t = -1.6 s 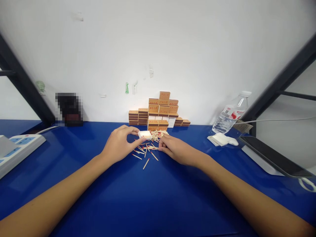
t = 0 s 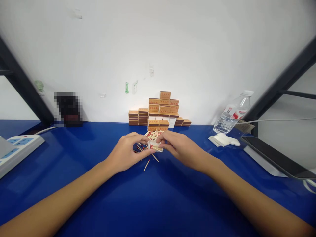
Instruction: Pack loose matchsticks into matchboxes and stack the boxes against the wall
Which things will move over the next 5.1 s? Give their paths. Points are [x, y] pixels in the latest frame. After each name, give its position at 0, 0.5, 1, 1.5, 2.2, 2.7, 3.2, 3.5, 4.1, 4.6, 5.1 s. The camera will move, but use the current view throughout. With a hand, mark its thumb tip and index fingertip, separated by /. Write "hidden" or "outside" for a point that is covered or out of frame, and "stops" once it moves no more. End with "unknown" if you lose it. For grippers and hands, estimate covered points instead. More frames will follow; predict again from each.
white matchbox tray: [155, 145] [155, 146] [156, 146] [147, 135] [143, 131] [149, 140] [154, 142] [155, 145] [146, 133] [148, 136] [151, 136]
left hand: [154, 151]/[151, 142] [155, 150]/[152, 142] [154, 150]/[151, 143] [147, 140]/[143, 135] [144, 135]/[139, 132] [149, 144]/[145, 138] [153, 148]/[150, 139] [154, 149]/[151, 141] [145, 137]/[142, 132] [147, 141]/[144, 135] [150, 142]/[146, 136]
right hand: [162, 144]/[160, 146] [159, 145]/[158, 147] [161, 144]/[161, 147] [161, 153]/[163, 156] [156, 148]/[157, 149] [166, 136]/[166, 139] [160, 141]/[159, 143] [160, 142]/[158, 146] [157, 145]/[155, 146] [161, 139]/[162, 140] [161, 136]/[161, 139]

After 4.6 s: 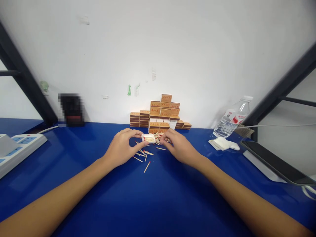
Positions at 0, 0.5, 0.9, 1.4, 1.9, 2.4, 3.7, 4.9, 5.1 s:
white matchbox tray: [149, 138] [151, 139] [150, 140] [154, 145] [156, 149] [156, 148] [146, 135] [155, 142] [155, 142]
left hand: [148, 143]/[144, 137] [150, 144]/[147, 138] [149, 145]/[146, 138] [153, 151]/[150, 141] [155, 154]/[152, 145] [154, 154]/[152, 145] [145, 140]/[142, 134] [155, 149]/[152, 138] [154, 148]/[151, 138]
right hand: [162, 141]/[162, 143] [162, 139]/[161, 141] [165, 143]/[167, 146] [161, 144]/[160, 146] [159, 150]/[160, 150] [159, 150]/[158, 149] [154, 158]/[151, 157] [159, 140]/[158, 140] [160, 141]/[157, 141]

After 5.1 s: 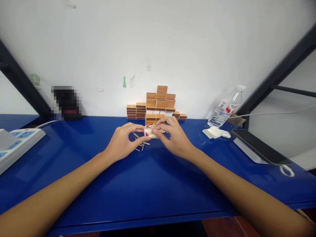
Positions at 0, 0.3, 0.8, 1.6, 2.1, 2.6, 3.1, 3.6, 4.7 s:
white matchbox tray: [151, 133] [143, 125] [142, 126] [149, 132] [150, 135] [148, 133] [152, 135] [141, 122] [134, 118]
red-tipped matchstick: [143, 146] [143, 146] [149, 144] hidden hidden hidden hidden hidden hidden
left hand: [150, 139]/[147, 130] [143, 130]/[139, 124] [142, 130]/[138, 126] [148, 137]/[145, 130] [149, 138]/[146, 130] [146, 137]/[144, 130] [150, 140]/[147, 133] [140, 126]/[137, 123] [133, 121]/[130, 119]
right hand: [155, 131]/[152, 132] [155, 131]/[155, 133] [153, 141]/[155, 143] [159, 129]/[158, 129] [158, 131]/[157, 132] [158, 135]/[159, 138] [154, 129]/[154, 131] [162, 128]/[161, 129] [137, 134]/[138, 135]

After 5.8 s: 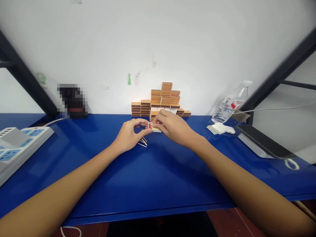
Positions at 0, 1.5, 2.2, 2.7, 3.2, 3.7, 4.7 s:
white matchbox tray: [155, 128] [153, 129] [155, 129] [148, 123] [154, 130] stops
red-tipped matchstick: hidden [152, 149] [152, 149] [152, 150] [154, 126] [153, 126] hidden
left hand: [153, 130]/[151, 125] [152, 131]/[150, 127] [153, 131]/[152, 127] [147, 125]/[145, 123] [152, 132]/[150, 126] stops
right hand: [155, 124]/[156, 125] [159, 125]/[160, 127] [156, 126]/[157, 127] [154, 150]/[155, 149] [156, 125]/[158, 127] stops

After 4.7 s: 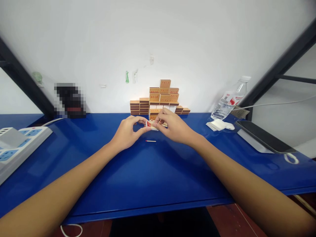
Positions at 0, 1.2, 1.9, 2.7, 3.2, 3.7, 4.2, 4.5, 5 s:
orange matchbox sleeve: [179, 107] [179, 107] [179, 107] [179, 107] [169, 113] [167, 118] [162, 122] [156, 128] [146, 111]
red-tipped matchstick: [151, 141] [150, 136] [162, 111] hidden hidden hidden hidden hidden hidden
left hand: [151, 128]/[149, 124] [146, 124]/[144, 121] [151, 129]/[149, 124] [151, 128]/[150, 123] [151, 124]/[149, 119] [152, 125]/[149, 120] [155, 127]/[151, 120] [158, 136]/[154, 123] [143, 115]/[141, 110]
right hand: [155, 124]/[157, 126] [154, 136]/[157, 138] [160, 120]/[163, 122] [180, 107]/[185, 110] [174, 111]/[177, 119] [169, 118]/[174, 125] [166, 120]/[167, 124] [159, 129]/[153, 115] [163, 124]/[158, 116]

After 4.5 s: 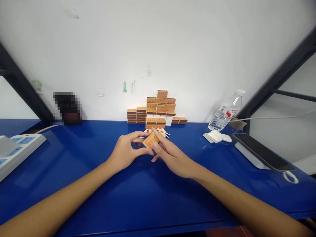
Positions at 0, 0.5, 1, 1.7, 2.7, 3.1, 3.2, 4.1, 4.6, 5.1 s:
orange matchbox sleeve: [151, 141] [142, 122] [130, 107] [133, 107] stops
white matchbox tray: hidden [217, 134] [217, 134] [216, 135] [156, 154] [155, 151] [156, 151] [157, 154] stops
red-tipped matchstick: hidden hidden hidden hidden [165, 133] [167, 136] [162, 142] [157, 152] [156, 157] [157, 157]
left hand: [153, 148]/[149, 134] [139, 125]/[137, 120] [130, 109]/[128, 107] [136, 130]/[136, 129] [153, 161]/[154, 152] [153, 158]/[153, 150] [153, 157]/[153, 150] [155, 159]/[154, 152] [156, 160]/[154, 153] [157, 159]/[157, 152]
right hand: [153, 142]/[148, 126] [158, 136]/[154, 126] [169, 127]/[170, 133] [208, 135]/[214, 136] [166, 135]/[168, 135] [169, 137]/[170, 138] [164, 143]/[166, 144] [158, 153]/[158, 153] [160, 154]/[160, 155] [161, 156]/[161, 158]

